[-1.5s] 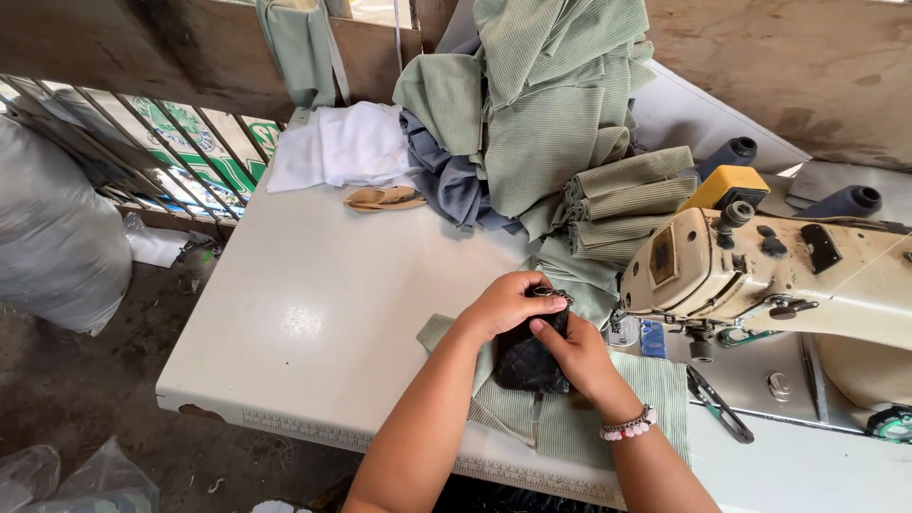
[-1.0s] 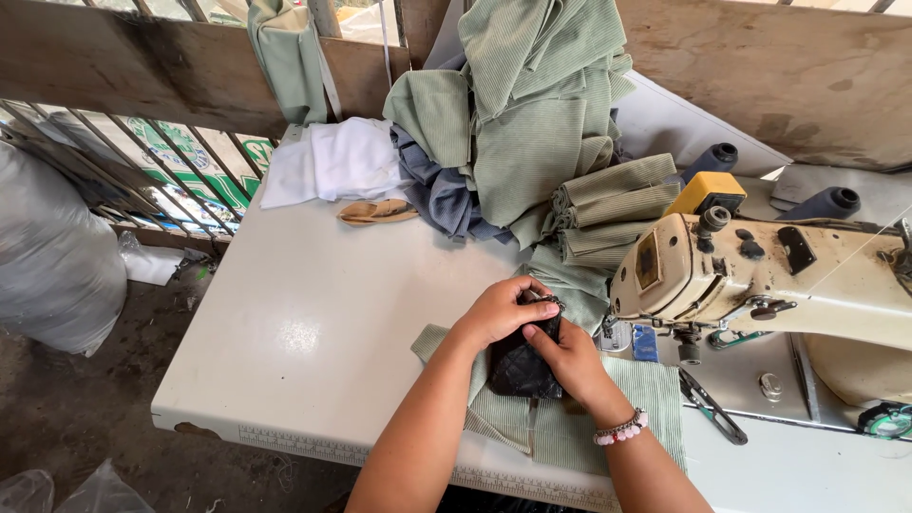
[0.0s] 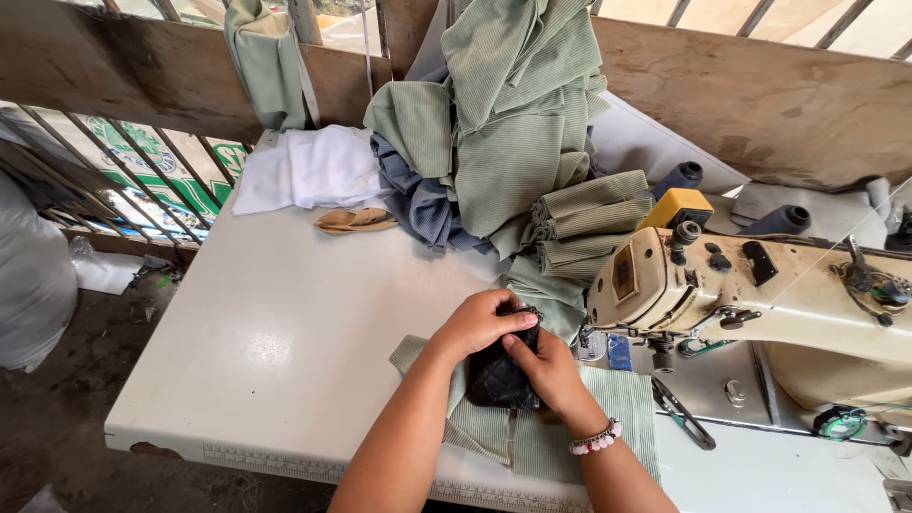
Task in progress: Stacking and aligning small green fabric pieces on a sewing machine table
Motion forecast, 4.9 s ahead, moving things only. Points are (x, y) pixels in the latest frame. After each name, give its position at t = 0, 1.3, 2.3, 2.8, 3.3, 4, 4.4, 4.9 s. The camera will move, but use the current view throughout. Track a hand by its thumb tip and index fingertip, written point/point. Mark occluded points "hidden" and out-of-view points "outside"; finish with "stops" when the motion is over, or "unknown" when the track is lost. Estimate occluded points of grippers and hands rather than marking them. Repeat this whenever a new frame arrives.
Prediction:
black zip pouch: (502, 373) (399, 283) (389, 296) stops
black thread snips: (684, 415) (678, 407) (567, 449) (556, 444) (590, 461) (639, 485) (676, 468) (595, 464)
green ribbed fabric piece: (462, 402) (462, 402) (466, 383) (461, 387) outside (605, 433) (670, 445) (707, 458)
green ribbed fabric piece: hidden (527, 324) (527, 324) (527, 324) (503, 438) (458, 387) (475, 421) (482, 426)
left hand: (533, 321)/(525, 312) (368, 259)/(341, 253) (498, 448)/(495, 442) (496, 458)/(495, 449) outside (517, 457)/(518, 419) (550, 469)/(542, 453) (565, 467)/(552, 461)
right hand: (509, 339)/(515, 350) (676, 422)/(677, 401) (558, 458)/(575, 450) (536, 463)/(554, 444) outside (632, 470)/(625, 433) (646, 460)/(666, 420) (596, 472)/(614, 487)

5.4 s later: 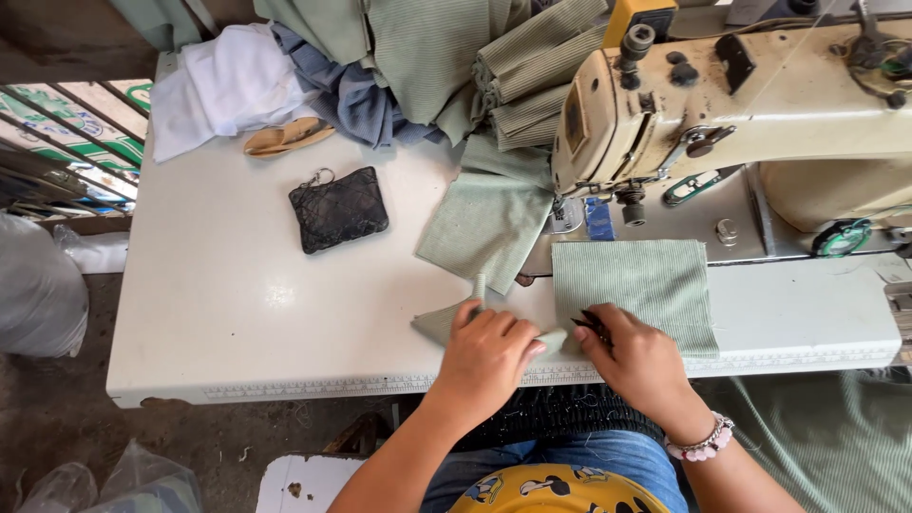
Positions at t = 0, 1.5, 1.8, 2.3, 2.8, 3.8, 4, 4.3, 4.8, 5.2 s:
black thread snips: (594, 328) (740, 339) (818, 299) (626, 350) (612, 386) (714, 326) (592, 340) (626, 341) (648, 412) (789, 360)
green ribbed fabric piece: (463, 322) (604, 332) (664, 283) (629, 295) (629, 295) hidden hidden hidden hidden hidden
green ribbed fabric piece: (484, 231) (469, 330) (512, 277) (486, 318) (558, 382) (629, 293) stops
green ribbed fabric piece: hidden (476, 233) (476, 233) (476, 233) (476, 233) (468, 316) (471, 323) (471, 331) (548, 377) (616, 399)
green ribbed fabric piece: hidden hidden hidden hidden hidden (491, 221) (491, 221) (491, 221) (493, 210) (461, 438)
left hand: (540, 344)/(531, 341) (489, 381)/(454, 359) (506, 291)/(498, 291) (529, 358)/(526, 352) (560, 418)/(558, 381) (539, 349)/(529, 343) (545, 352)/(535, 348) (546, 366)/(542, 360) (499, 279)/(495, 274) (446, 445)/(428, 401)
right hand: (580, 335)/(591, 326) (693, 340)/(703, 316) (765, 281)/(773, 269) (619, 358)/(638, 354) (574, 409)/(572, 382) (687, 341)/(702, 309) (594, 347)/(607, 340) (597, 358)/(600, 331) (600, 426)/(600, 411) (741, 368)/(728, 346)

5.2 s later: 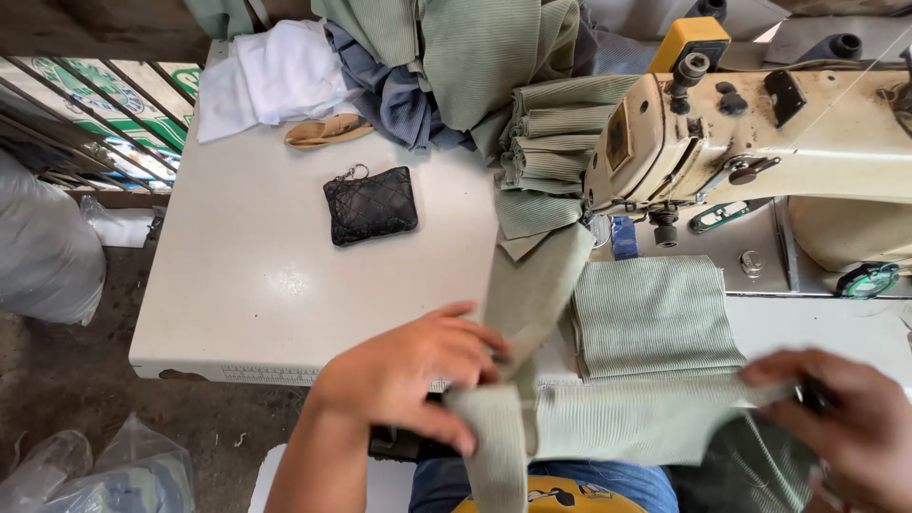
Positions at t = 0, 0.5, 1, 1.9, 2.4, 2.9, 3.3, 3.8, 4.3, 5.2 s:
black thread snips: (812, 395) (763, 360) (643, 358) (660, 458) (840, 353) (598, 351) (643, 366) (668, 453) (819, 351) (649, 352)
green ribbed fabric piece: (634, 418) (655, 313) (655, 313) (655, 313) hidden hidden hidden hidden hidden hidden
green ribbed fabric piece: (492, 435) (514, 331) (514, 351) (590, 445) (671, 299) (663, 304) (663, 304) (663, 304) (663, 304) hidden
green ribbed fabric piece: (539, 292) (539, 292) (539, 292) (426, 340) (534, 300) (530, 330) (541, 353) (584, 419) (675, 361) (662, 304)
green ribbed fabric piece: hidden hidden hidden (501, 247) (501, 247) (501, 247) (501, 247) (473, 302) (506, 325) (561, 356)
left hand: (472, 442)/(454, 398) (559, 376)/(549, 353) (557, 395)/(554, 375) (521, 403)/(522, 376) (548, 341)/(536, 327) (557, 363)/(543, 361) (561, 392)/(553, 377) (464, 301)/(501, 275) (474, 342)/(457, 337) (547, 388)/(552, 371)
right hand: (762, 398)/(751, 375) (730, 365)/(746, 338) (614, 376)/(620, 354) (638, 465)/(631, 464) (796, 342)/(795, 340) (604, 355)/(622, 363) (607, 385)/(598, 354) (617, 465)/(637, 465) (768, 353)/(765, 333) (626, 363)/(630, 347)

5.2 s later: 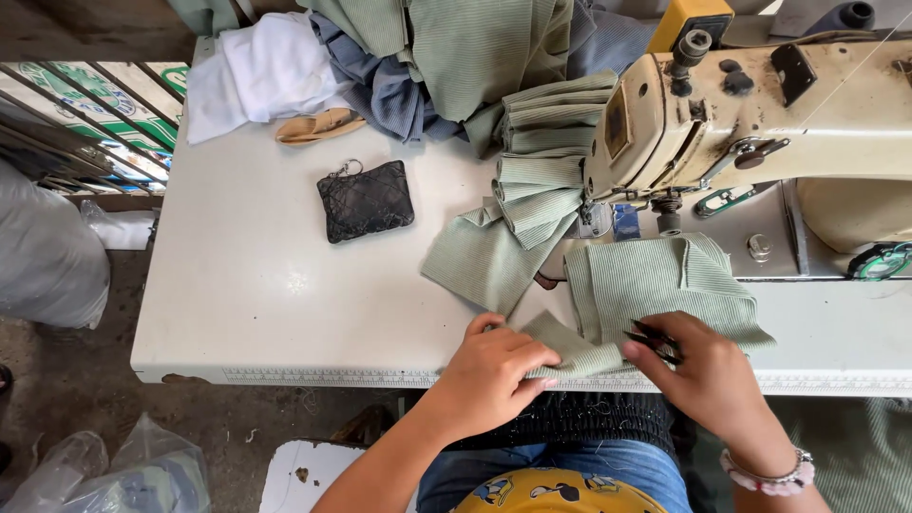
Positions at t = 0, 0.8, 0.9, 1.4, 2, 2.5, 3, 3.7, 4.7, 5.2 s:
black thread snips: (654, 342) (712, 448) (760, 408) (741, 383) (722, 356) (681, 368) (864, 371) (617, 338) (722, 465) (829, 405)
green ribbed fabric piece: (563, 352) (587, 423) (631, 430) (736, 364) (669, 294) (670, 285) (670, 285) hidden hidden hidden
green ribbed fabric piece: (484, 264) (449, 414) (470, 405) (548, 378) (548, 318) (553, 339) (707, 399) (692, 279) stops
green ribbed fabric piece: hidden (458, 292) (458, 292) (458, 292) (458, 292) (458, 292) (541, 363) (565, 337) (612, 413) (669, 339)
green ribbed fabric piece: hidden (529, 251) (529, 251) (529, 251) (529, 251) (529, 251) (529, 251) (529, 251) (543, 278) (526, 372)
green ribbed fabric piece: hidden hidden hidden hidden hidden hidden (533, 199) (533, 199) (533, 199) (509, 234)
left hand: (550, 383)/(555, 365) (435, 368)/(424, 371) (444, 373)/(429, 378) (536, 364)/(536, 322) (554, 361)/(547, 355) (571, 396)/(562, 386) (540, 357)/(511, 340) (575, 352)/(566, 343) (595, 345)/(598, 345) (523, 302)/(509, 283)
right hand: (631, 355)/(634, 337) (672, 458)/(663, 443) (715, 414)/(705, 397) (873, 338)/(873, 322) (697, 358)/(711, 332) (636, 399)/(636, 336) (803, 363)/(798, 359) (623, 347)/(639, 347) (663, 453)/(661, 430) (777, 380)/(789, 369)

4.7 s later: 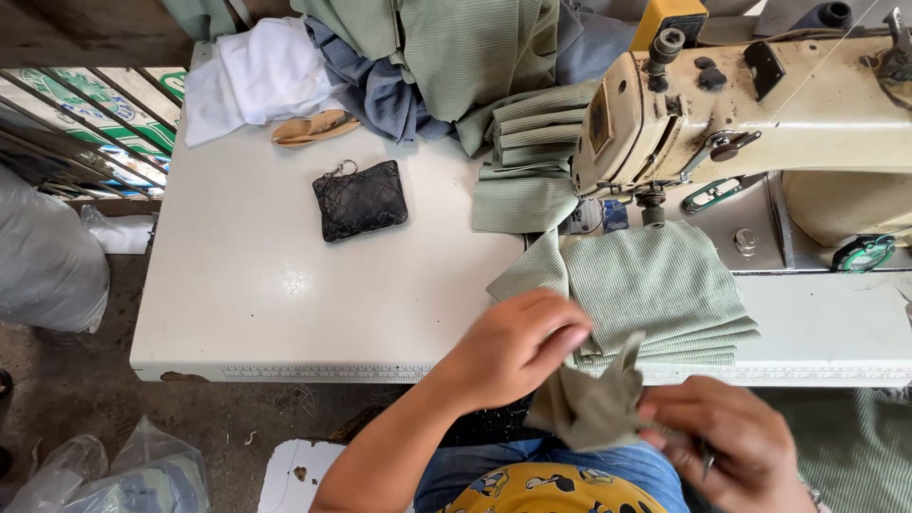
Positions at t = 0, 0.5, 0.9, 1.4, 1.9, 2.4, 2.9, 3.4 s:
black thread snips: (705, 456) (810, 398) (887, 412) (892, 314) (648, 345) (634, 403) (595, 427) (633, 363)
green ribbed fabric piece: (591, 402) (653, 334) (713, 343) (683, 293) (661, 288) stops
green ribbed fabric piece: (530, 275) (517, 369) (542, 328) (529, 274) (534, 314) (578, 394) (518, 390) (540, 360)
green ribbed fabric piece: (522, 204) (496, 232) (500, 236) (500, 236) (500, 236) (500, 236) (489, 260) (461, 245)
left hand: (582, 341)/(585, 341) (513, 300)/(501, 282) (567, 365)/(581, 326) (503, 297)/(504, 281) (547, 355)/(538, 345) (576, 363)/(571, 361) (474, 300)/(458, 262) (536, 226)/(536, 225)
right hand: (648, 445)/(647, 424) (761, 374)/(772, 364) (827, 382)/(836, 370) (832, 286)/(835, 284) (648, 349)/(661, 338) (598, 418)/(599, 380) (561, 436)/(561, 428) (600, 372)/(610, 342)

